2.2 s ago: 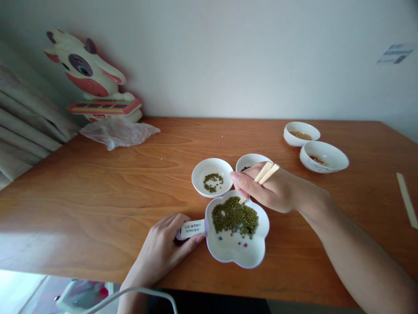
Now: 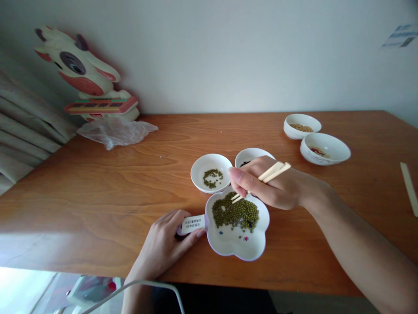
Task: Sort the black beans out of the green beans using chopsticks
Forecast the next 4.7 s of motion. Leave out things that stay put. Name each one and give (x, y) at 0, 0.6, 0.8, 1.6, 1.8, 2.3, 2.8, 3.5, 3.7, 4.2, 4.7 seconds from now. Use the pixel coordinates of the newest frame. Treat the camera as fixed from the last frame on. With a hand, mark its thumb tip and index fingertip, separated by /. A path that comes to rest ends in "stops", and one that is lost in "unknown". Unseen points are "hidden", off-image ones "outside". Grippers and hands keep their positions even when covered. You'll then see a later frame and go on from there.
pair of wooden chopsticks: (261, 180) (261, 178) (261, 177) (289, 160) (288, 158) (285, 168) (268, 177) (265, 179) (267, 178) (311, 156) (308, 160)
right hand: (229, 177)/(246, 199) (231, 172)/(249, 198) (231, 173)/(248, 198) (274, 135)/(261, 177) (274, 131)/(260, 172) (254, 154)/(264, 189) (237, 175)/(255, 196) (233, 176)/(252, 198) (235, 178)/(255, 197) (314, 118)/(281, 170) (282, 138)/(274, 180)

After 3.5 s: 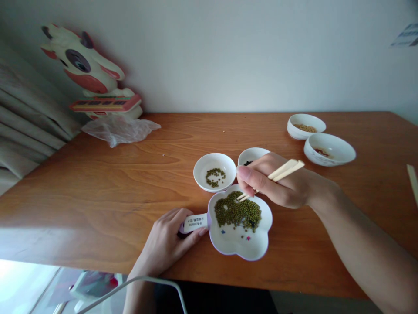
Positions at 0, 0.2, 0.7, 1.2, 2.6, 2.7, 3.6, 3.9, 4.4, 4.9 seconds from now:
pair of wooden chopsticks: (270, 179) (272, 178) (318, 157) (315, 161) (271, 175) (271, 175) (269, 174) (269, 172) (282, 170) (269, 176)
right hand: (238, 176)/(255, 198) (240, 178)/(259, 197) (323, 119)/(286, 171) (290, 138)/(279, 180) (239, 172)/(257, 192) (239, 174)/(257, 194) (239, 170)/(256, 192) (240, 166)/(257, 188) (250, 158)/(263, 189) (238, 171)/(256, 194)

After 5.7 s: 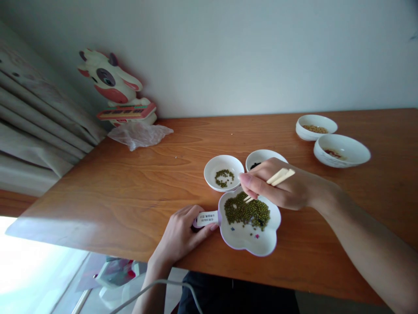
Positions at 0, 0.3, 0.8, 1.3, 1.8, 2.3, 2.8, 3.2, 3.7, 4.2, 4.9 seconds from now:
pair of wooden chopsticks: (269, 184) (272, 180) (272, 182) (275, 177) (272, 181) (275, 185) (274, 190) (276, 187) (275, 180) (266, 189) (265, 189)
left hand: (214, 223)/(203, 224) (214, 223)/(203, 223) (215, 223)/(203, 224) (215, 223)/(203, 223) (215, 224)/(203, 224) (215, 223)/(203, 222) (214, 223)/(202, 223) (215, 223)/(203, 222) (204, 212)/(200, 226) stops
right hand: (241, 180)/(258, 200) (244, 175)/(261, 196) (243, 176)/(260, 199) (246, 172)/(265, 194) (243, 178)/(263, 196) (243, 182)/(260, 204) (241, 187)/(261, 206) (241, 184)/(262, 210) (243, 179)/(262, 199) (235, 186)/(257, 207) (236, 187)/(258, 207)

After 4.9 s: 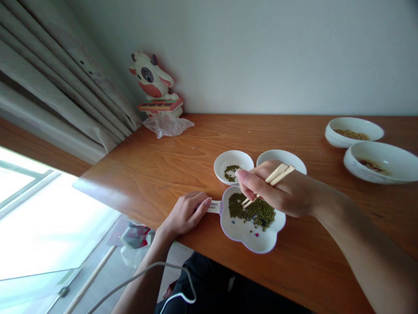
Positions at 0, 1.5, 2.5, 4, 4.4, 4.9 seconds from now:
pair of wooden chopsticks: (267, 184) (264, 185) (327, 241) (320, 274) (326, 286) (307, 271)
left hand: (210, 201)/(203, 212) (210, 201)/(203, 211) (219, 205)/(212, 207) (211, 217)/(206, 213) (213, 199)/(203, 204) (215, 211)/(207, 212)
right hand: (237, 177)/(258, 202) (233, 176)/(252, 204) (383, 233)/(318, 239) (388, 304)/(303, 260) outside/(306, 267) (361, 301)/(291, 258)

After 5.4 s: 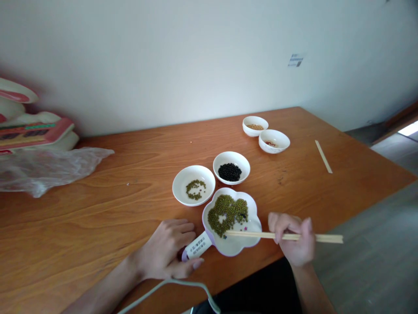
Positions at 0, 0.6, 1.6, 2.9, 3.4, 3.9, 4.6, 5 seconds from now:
pair of wooden chopsticks: (282, 236) (273, 232) (272, 224) (267, 221) stops
left hand: (200, 261)/(187, 256) (200, 253)/(189, 253) (197, 243)/(189, 252) stops
right hand: (310, 222)/(277, 244) (287, 219)/(266, 237) (299, 218)/(261, 222) (290, 213)/(257, 220) (286, 211)/(256, 222) (285, 212)/(255, 222) (286, 213)/(255, 223) (289, 212)/(257, 223)

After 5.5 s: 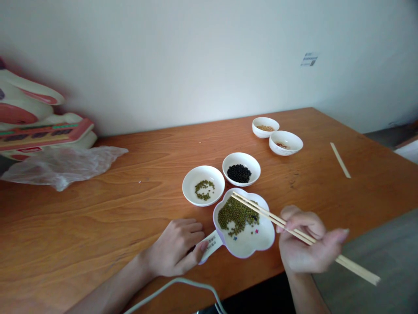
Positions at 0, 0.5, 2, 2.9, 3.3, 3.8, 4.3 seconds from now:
pair of wooden chopsticks: (297, 234) (295, 233) (285, 235) (296, 246) (295, 242) (288, 239) (285, 238)
right hand: (344, 231)/(285, 230) (339, 235)/(284, 230) (311, 225)/(274, 235) (331, 246)/(281, 240) (334, 243)/(281, 233) (305, 227)/(272, 231) (295, 225)/(270, 232)

